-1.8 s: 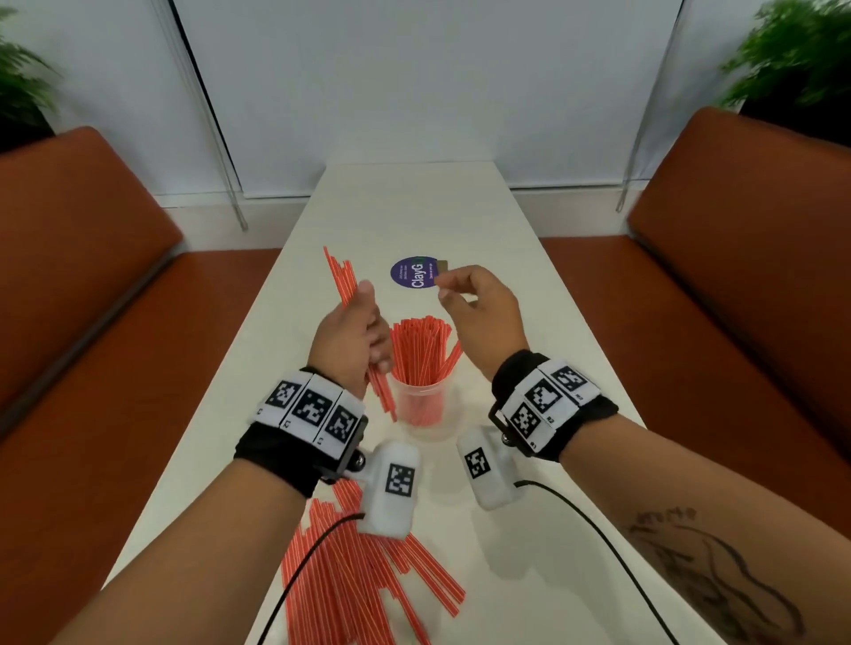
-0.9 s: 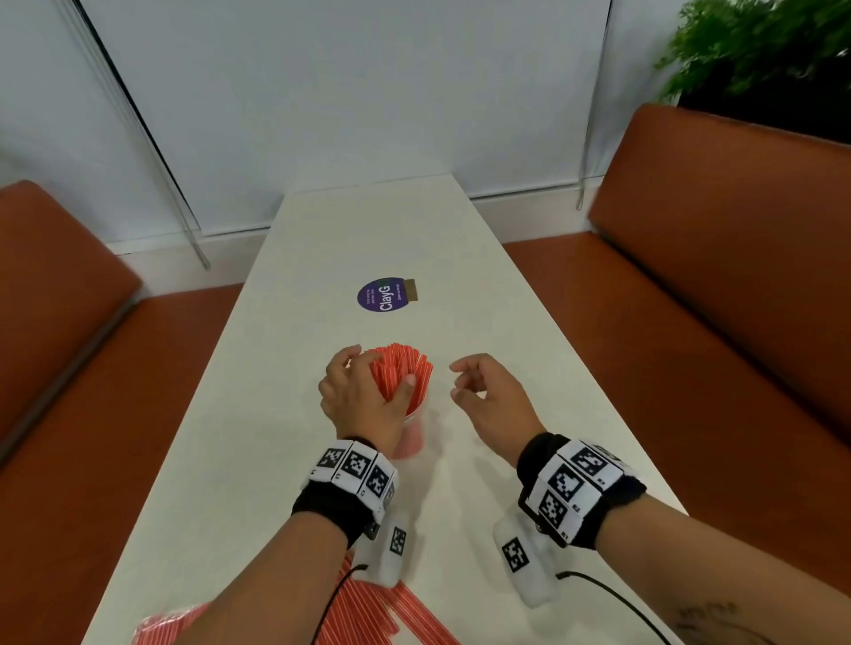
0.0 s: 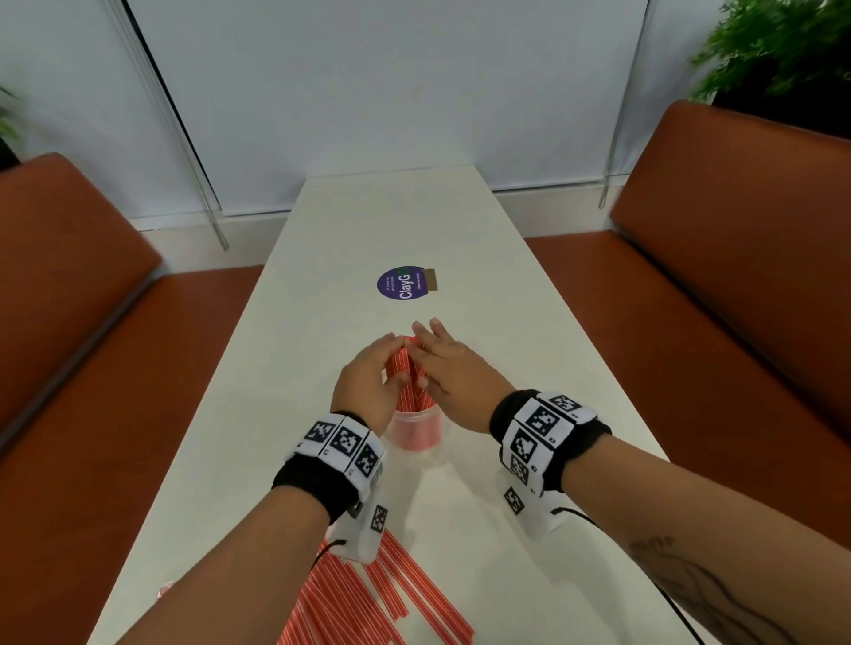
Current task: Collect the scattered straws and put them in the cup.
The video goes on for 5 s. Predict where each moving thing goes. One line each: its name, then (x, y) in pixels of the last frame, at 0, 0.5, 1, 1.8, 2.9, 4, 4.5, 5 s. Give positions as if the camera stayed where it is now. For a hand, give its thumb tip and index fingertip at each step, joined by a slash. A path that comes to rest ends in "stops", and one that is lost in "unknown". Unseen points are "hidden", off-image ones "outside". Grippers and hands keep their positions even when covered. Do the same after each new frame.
bunch of red straws: hidden hidden hidden hidden hidden (352, 505) (345, 544) (297, 578)
few red straws: hidden hidden hidden hidden hidden hidden (414, 615) (395, 567)
left hand: (402, 372)/(404, 336) (405, 355)/(401, 348) (413, 360)/(411, 323) (331, 509)/(326, 484) (336, 578)/(336, 622) (357, 477)/(365, 502) (361, 498)/(357, 544) (311, 530)/(309, 570)
right hand: (423, 377)/(408, 336) (430, 369)/(429, 350) (454, 367)/(460, 309) (396, 559)/(418, 507) (401, 580)/(410, 600) (313, 572)/(346, 487) (359, 449)/(356, 424) (425, 577)/(439, 582)

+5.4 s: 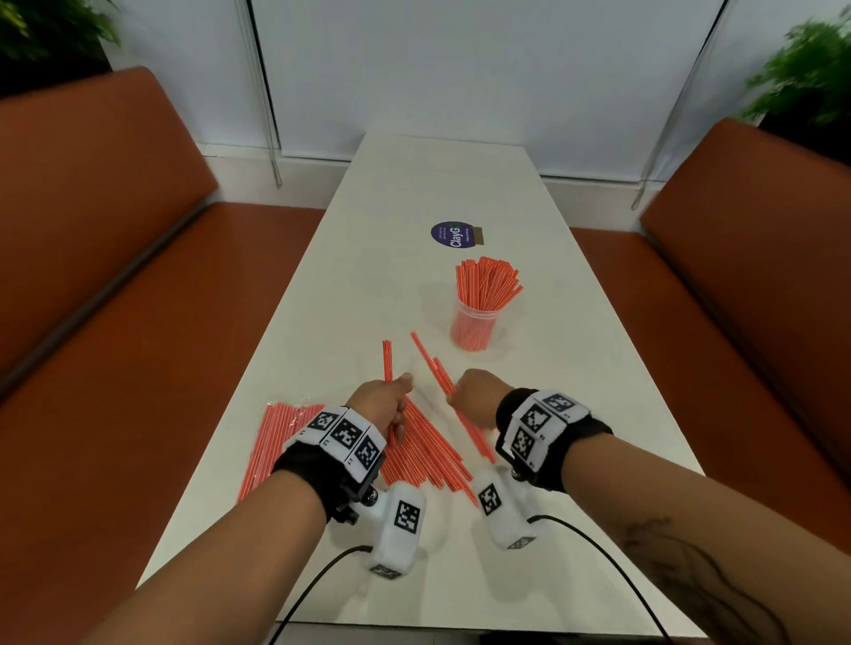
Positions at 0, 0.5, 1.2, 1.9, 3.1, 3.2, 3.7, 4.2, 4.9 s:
bunch of red straws: (390, 399) (412, 365) (443, 391) (413, 385) (351, 403) (360, 407) (422, 359) (448, 265) (493, 280)
few red straws: (455, 399) (422, 367) hidden hidden hidden hidden hidden hidden hidden
bunch of red straws: hidden hidden hidden hidden (437, 415) (443, 406) (459, 375) (536, 333) (584, 341)
left hand: (411, 372)/(411, 396) (415, 335)/(425, 358) (470, 368)/(460, 390) (398, 327)/(418, 353) (364, 359)/(365, 387) (378, 360)/(379, 387) (449, 334)/(440, 350) (458, 235)/(462, 261) (502, 278)/(494, 274)
right hand: (452, 398)/(462, 407) (428, 402)/(454, 391) (448, 325)/(450, 295) (442, 453)/(428, 342) (435, 424)/(449, 433) (439, 404)/(453, 415) (450, 365)/(432, 362) (520, 312)/(529, 330) (571, 320)/(580, 343)

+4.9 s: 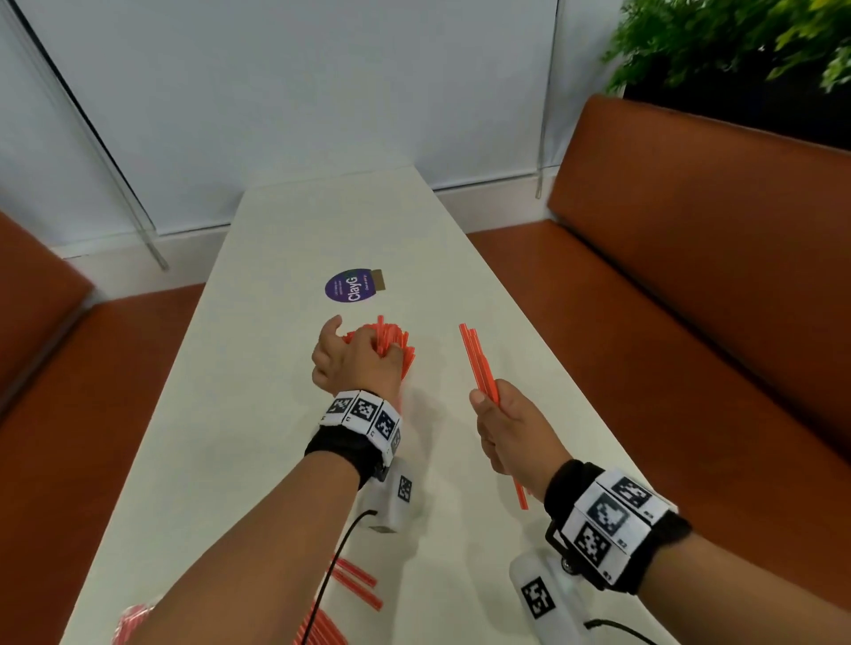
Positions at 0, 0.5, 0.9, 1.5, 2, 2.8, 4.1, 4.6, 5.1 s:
bunch of red straws: (493, 410) (461, 311) (391, 353) (396, 390) (424, 330) hidden hidden hidden hidden
bunch of red straws: hidden hidden hidden hidden (305, 616) (305, 616) (305, 616) (320, 599) (327, 590)
left hand: (393, 345)/(384, 340) (383, 338)/(383, 338) (347, 376)/(429, 385) (371, 316)/(378, 264) (345, 353)/(337, 328) (351, 357)/(338, 307) (240, 631)/outside (286, 605)/(249, 635) (281, 593)/(261, 591)
right hand: (472, 387)/(488, 414) (435, 267)/(450, 320) (351, 337)/(366, 379) (370, 407)/(392, 433) (399, 292)/(396, 318) (392, 311)/(398, 279) (306, 602)/(333, 605) (318, 593)/(336, 607) (324, 587)/(341, 595)

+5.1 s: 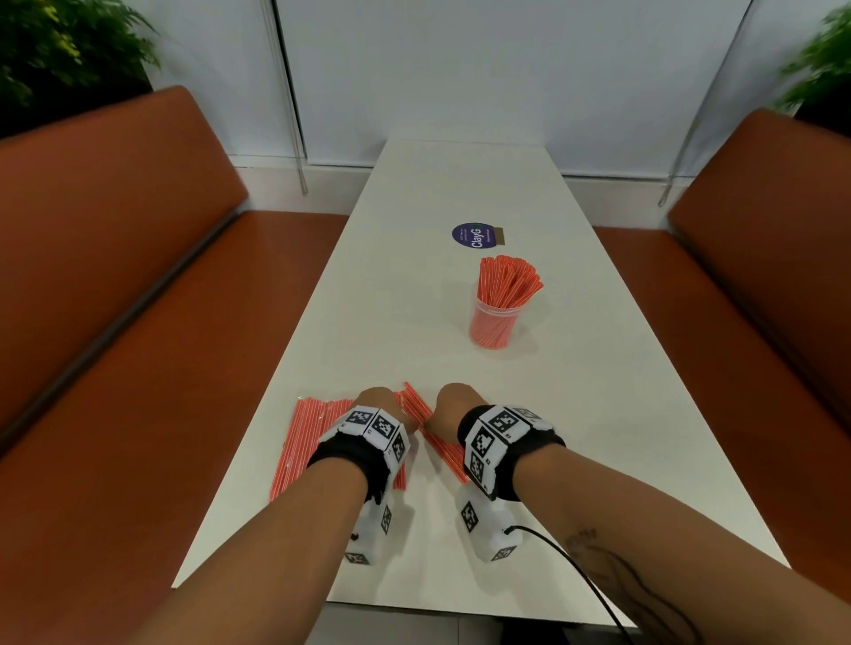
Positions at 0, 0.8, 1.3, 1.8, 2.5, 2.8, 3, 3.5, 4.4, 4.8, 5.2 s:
bunch of red straws: (436, 432) (462, 403) (506, 368) (535, 240) hidden hidden hidden hidden hidden hidden hidden
small bunch of red straws: (399, 442) (395, 430) (417, 363) (458, 249) (483, 244) (499, 246) (491, 284) hidden hidden hidden hidden
left hand: (406, 421)/(387, 419) (398, 414)/(388, 422) (426, 352)/(427, 365) (459, 244)/(475, 259) (478, 232)/(495, 249) (503, 234)/(512, 251) (505, 285)/(492, 279) (487, 268)/(485, 255) (534, 287)/(471, 255) (523, 325)/(491, 261) (516, 326)/(495, 252)
right hand: (435, 429)/(451, 433) (455, 405)/(457, 406) (483, 336)/(491, 366) (523, 213)/(521, 237) (517, 238)/(536, 214) (550, 247)/(561, 232) (554, 265)/(566, 252) (520, 286)/(533, 263) (537, 293)/(561, 242) (507, 323)/(509, 294) (501, 325)/(534, 262)

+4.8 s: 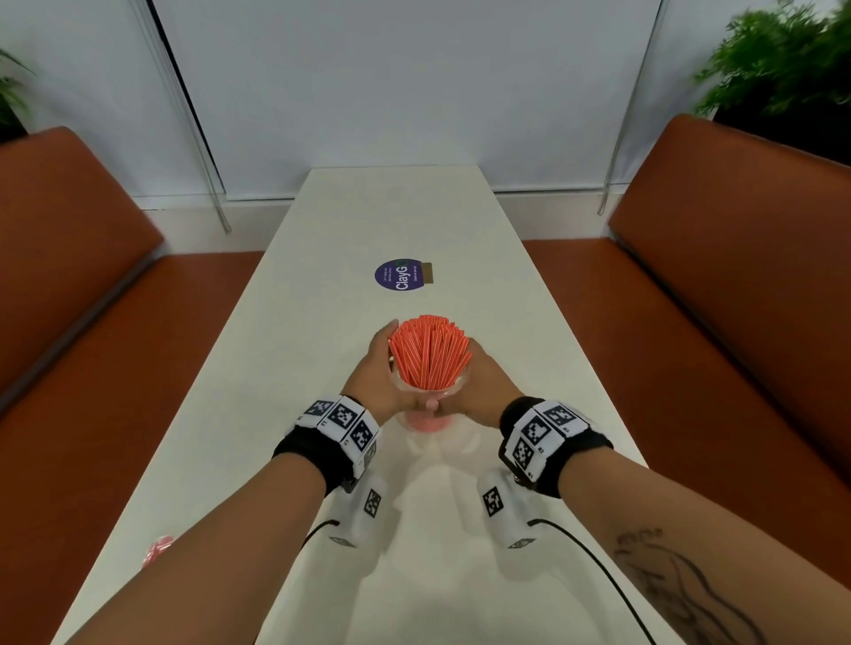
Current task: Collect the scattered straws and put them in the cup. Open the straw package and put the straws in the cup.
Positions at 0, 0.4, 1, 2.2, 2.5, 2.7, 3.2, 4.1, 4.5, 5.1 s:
clear plastic straw package: (158, 549) (158, 549) (158, 549) (264, 532) (345, 495) (385, 466) (432, 466) (425, 473) (418, 482) (427, 485)
thick bundle of red straws: hidden hidden hidden (236, 559) (330, 511) (376, 472) (429, 469) (423, 467) stops
left hand: (439, 405)/(399, 323) (432, 406)/(401, 313) (382, 403)/(371, 354) (264, 596)/(232, 540) (363, 554)/(349, 499) (389, 518)/(391, 469) (457, 497)/(442, 459) (419, 495)/(431, 484) (439, 523)/(418, 448) (451, 494)/(448, 482)
right hand: (419, 406)/(420, 366) (412, 409)/(449, 321) (425, 394)/(447, 312) (249, 563)/(246, 564) (329, 525)/(333, 515) (377, 487)/(387, 460) (460, 474)/(445, 477) (389, 490)/(387, 451) (394, 492)/(383, 470) (390, 511)/(403, 414)

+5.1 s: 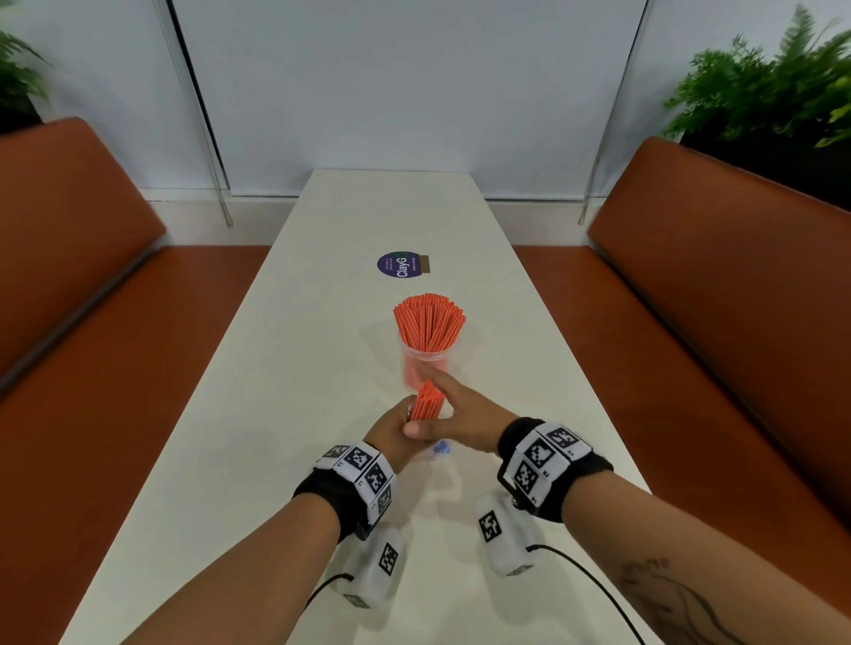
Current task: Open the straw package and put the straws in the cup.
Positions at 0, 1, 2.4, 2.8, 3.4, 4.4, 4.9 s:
clear plastic straw package: (428, 423) (418, 474) (410, 454) (410, 454) (410, 454) (407, 449) (226, 498)
thick bundle of red straws: (427, 408) (458, 351) (433, 319) hidden hidden hidden hidden
left hand: (449, 427)/(446, 420) (457, 438)/(414, 442) (399, 307)/(415, 277) (429, 335)/(438, 295) (411, 320)/(407, 273) (392, 438)/(385, 397) (198, 489)/(213, 479)
right hand: (402, 431)/(410, 363) (447, 299)/(441, 343) (422, 310)/(430, 276) (445, 323)/(436, 293) (445, 298)/(444, 270) (427, 443)/(435, 413) (288, 466)/(271, 460)

